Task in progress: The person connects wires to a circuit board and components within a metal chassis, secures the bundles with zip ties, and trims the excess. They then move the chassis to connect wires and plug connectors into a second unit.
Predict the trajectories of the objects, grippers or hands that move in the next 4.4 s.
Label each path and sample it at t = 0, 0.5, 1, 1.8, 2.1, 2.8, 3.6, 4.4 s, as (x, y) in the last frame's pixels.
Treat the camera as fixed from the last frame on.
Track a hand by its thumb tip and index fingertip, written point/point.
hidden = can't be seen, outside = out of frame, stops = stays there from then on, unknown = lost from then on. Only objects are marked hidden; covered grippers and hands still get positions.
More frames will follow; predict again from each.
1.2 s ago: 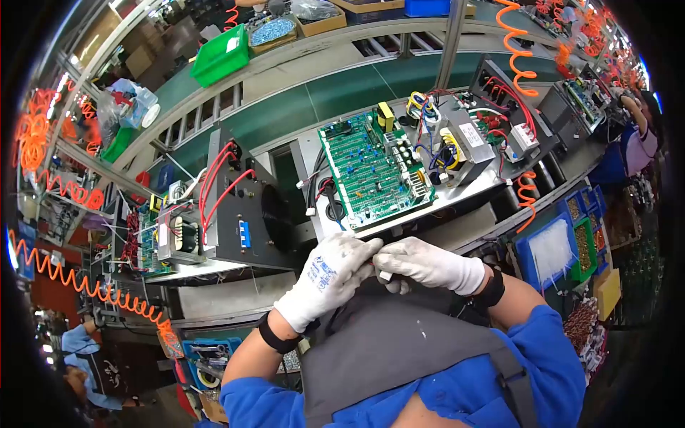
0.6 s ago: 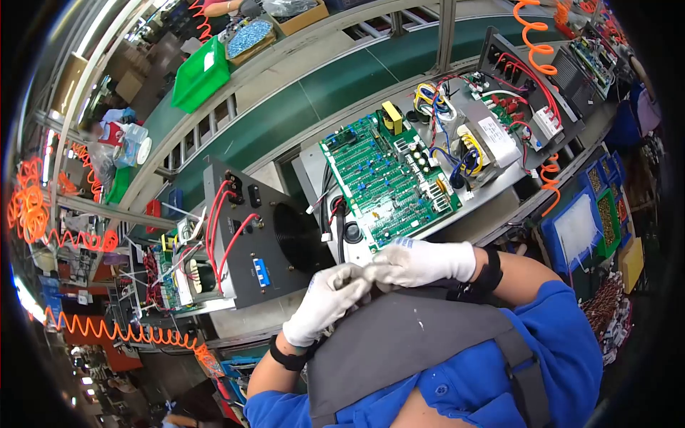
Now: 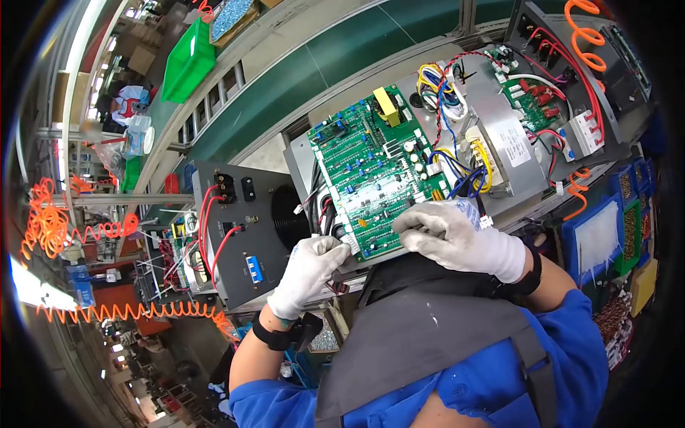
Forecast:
multicolored wire bundle with white connector: (345, 248) (349, 244) (350, 249) (324, 270) stops
black cable with white connector: (312, 193) (312, 193) (312, 193) (305, 186) (307, 185) (288, 161) (309, 160) (306, 160)
left hand: (347, 250)/(345, 259) (351, 243)/(340, 258) (350, 245)/(346, 252) (285, 216)/(286, 216) (289, 214)/(289, 212) (292, 177)/(297, 154) (304, 160)/(300, 172) (310, 155)/(300, 166)
right hand: (409, 242)/(401, 233) (414, 234)/(406, 234) (407, 238)/(400, 232) (471, 309)/(456, 290) (448, 177)/(419, 134) (283, 165)/(303, 141) outside/(563, 1) (599, 69)/(590, 59)

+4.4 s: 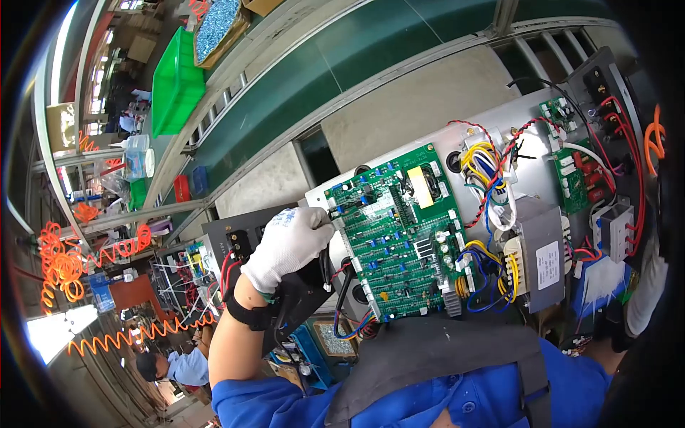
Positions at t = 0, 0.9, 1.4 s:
black cable with white connector: (325, 219) (311, 211) (311, 211)
thin red and black wire: (340, 272) (326, 260) (333, 276)
left hand: (330, 229)/(320, 237) (304, 265)/(299, 258) (316, 281)/(319, 268)

